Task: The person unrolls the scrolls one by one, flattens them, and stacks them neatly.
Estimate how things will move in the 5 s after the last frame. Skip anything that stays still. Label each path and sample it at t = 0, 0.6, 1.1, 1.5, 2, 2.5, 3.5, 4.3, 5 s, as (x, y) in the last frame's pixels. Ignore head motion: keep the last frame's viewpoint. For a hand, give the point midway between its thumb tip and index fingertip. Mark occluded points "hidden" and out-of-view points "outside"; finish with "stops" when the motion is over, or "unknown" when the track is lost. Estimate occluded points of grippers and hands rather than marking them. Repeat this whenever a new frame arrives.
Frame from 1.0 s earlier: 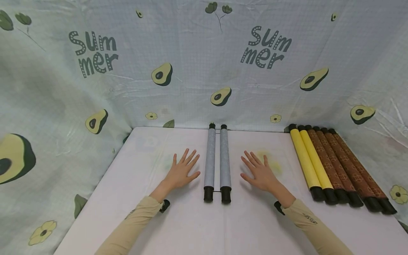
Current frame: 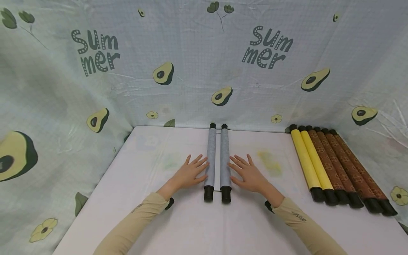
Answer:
left hand: (206, 169) (211, 174) (212, 176) (211, 178) unknown
right hand: (226, 170) (222, 175) (220, 176) (221, 179) (224, 178) (225, 178) (227, 183) (233, 183) (235, 184)

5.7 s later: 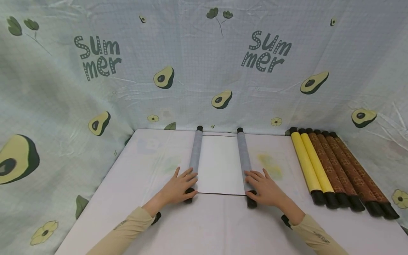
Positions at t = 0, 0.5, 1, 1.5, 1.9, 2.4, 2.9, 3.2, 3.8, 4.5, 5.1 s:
left hand: (195, 186) (192, 190) (188, 189) (185, 189) (180, 191) (176, 191) (171, 195) (170, 198) (166, 197) (159, 194) (154, 193)
right hand: (243, 188) (245, 190) (250, 191) (253, 192) (257, 193) (259, 194) (264, 197) (265, 200) (271, 200) (279, 200) (283, 202)

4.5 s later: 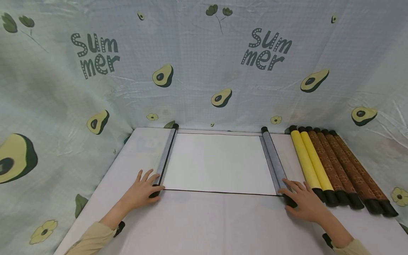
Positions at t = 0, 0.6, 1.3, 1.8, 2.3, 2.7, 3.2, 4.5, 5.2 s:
left hand: (159, 193) (154, 192) (149, 193) (153, 190) (159, 189) (167, 189) (180, 193) (187, 198) (186, 198)
right hand: (279, 199) (282, 201) (283, 201) (285, 190) (296, 181) (301, 176) (302, 173) (306, 174) (300, 171)

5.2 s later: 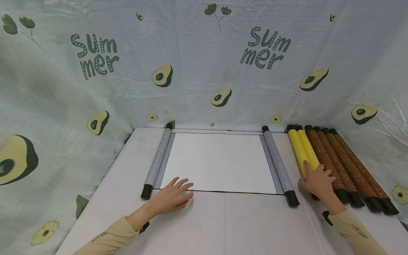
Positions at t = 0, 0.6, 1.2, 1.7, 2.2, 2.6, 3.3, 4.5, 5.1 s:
yellow scroll: (307, 160) (303, 158) (292, 153) (277, 152) (258, 155) (239, 160) (221, 163) stops
left hand: (187, 198) (186, 198) (193, 192) (205, 174) (209, 162) (215, 160) (212, 159) (212, 152) (214, 154)
right hand: (301, 170) (299, 170) (292, 168) (278, 168) (261, 171) (246, 177) (229, 180) (229, 156) (225, 154)

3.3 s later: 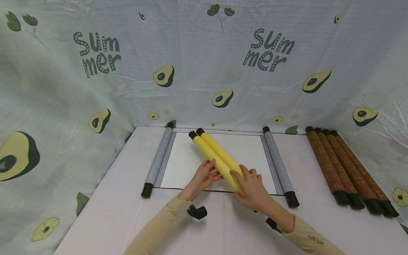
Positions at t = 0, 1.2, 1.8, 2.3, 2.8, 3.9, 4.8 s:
left hand: (213, 159) (213, 152) (215, 154) (215, 155) (216, 160) (214, 157) (211, 150)
right hand: (230, 181) (231, 156) (226, 155) (223, 160) (224, 161) (234, 157) (234, 155)

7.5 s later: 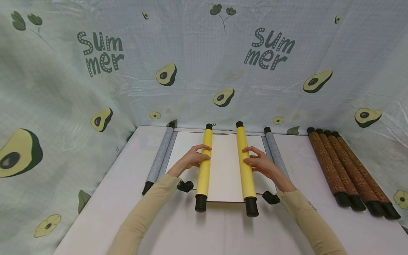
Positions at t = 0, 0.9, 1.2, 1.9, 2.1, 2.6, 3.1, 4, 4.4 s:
left hand: (208, 154) (207, 154) (203, 153) (198, 149) (197, 149) (195, 145) (196, 141) (189, 146) (189, 141)
right hand: (240, 156) (241, 157) (243, 156) (246, 155) (248, 155) (248, 153) (253, 149) stops

